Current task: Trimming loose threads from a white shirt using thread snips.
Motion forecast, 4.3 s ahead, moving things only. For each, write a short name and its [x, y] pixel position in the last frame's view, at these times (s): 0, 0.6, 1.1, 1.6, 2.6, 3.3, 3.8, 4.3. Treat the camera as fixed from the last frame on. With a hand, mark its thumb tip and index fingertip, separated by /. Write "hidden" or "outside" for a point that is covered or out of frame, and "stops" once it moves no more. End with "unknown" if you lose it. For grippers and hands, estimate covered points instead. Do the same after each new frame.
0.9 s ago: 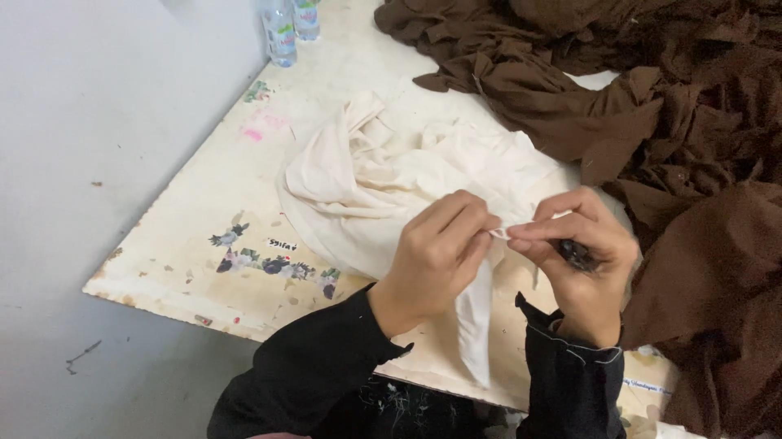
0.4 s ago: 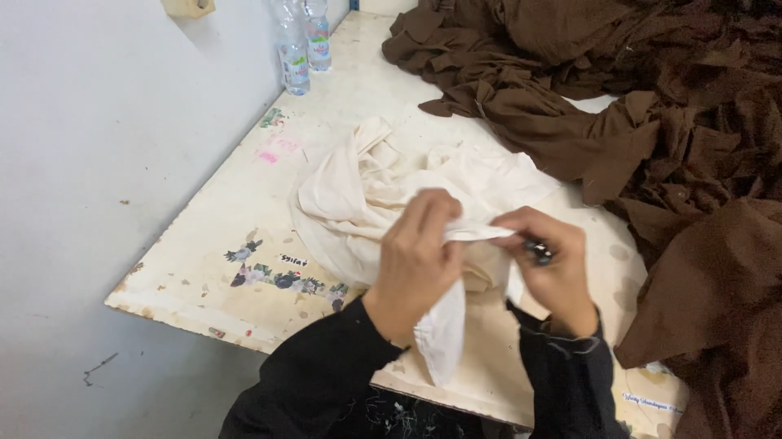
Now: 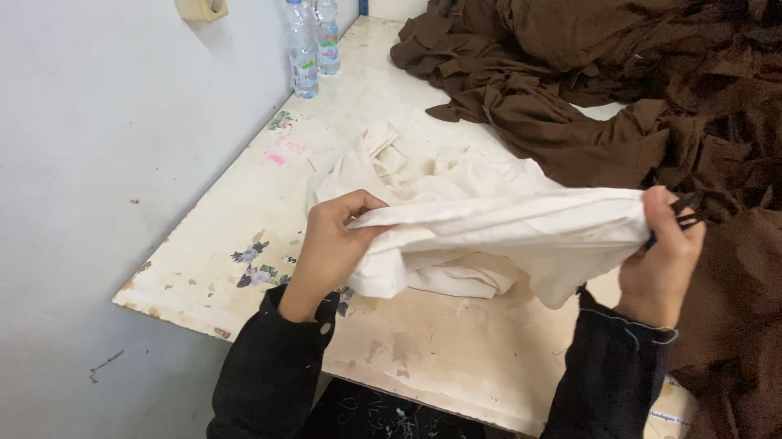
white shirt: [464, 219] [437, 223] [433, 218] [464, 224] [463, 192] [446, 193] [499, 210] [479, 223]
black thread snips: [682, 215] [545, 252] [570, 246] [649, 237] [623, 221] [569, 251] [677, 285] [654, 272]
left hand: [398, 222]/[393, 218] [459, 282]/[442, 277] [452, 258]/[441, 237] [496, 297]/[479, 262] [537, 229]/[518, 240] [473, 217]/[490, 214] [375, 189]/[387, 205] [374, 186]/[363, 193]
right hand: [646, 192]/[651, 214] [494, 255]/[499, 244] [522, 231]/[528, 236] [598, 219]/[593, 213] [574, 206]/[568, 216] [537, 248]/[542, 231] [639, 243]/[665, 254] [632, 227]/[665, 253]

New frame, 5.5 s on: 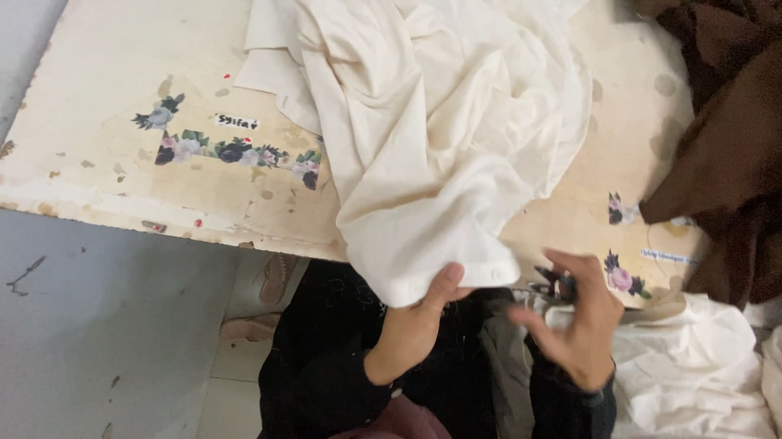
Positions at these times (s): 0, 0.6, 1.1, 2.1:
black thread snips: [553, 285] [524, 297] [548, 264] [477, 295]
left hand: [459, 267]/[453, 228] [455, 280]/[452, 244] [371, 246]/[359, 204] [417, 274]/[415, 231]
right hand: [508, 302]/[550, 258] [506, 302]/[518, 293] [526, 263]/[538, 248] [461, 297]/[470, 286]

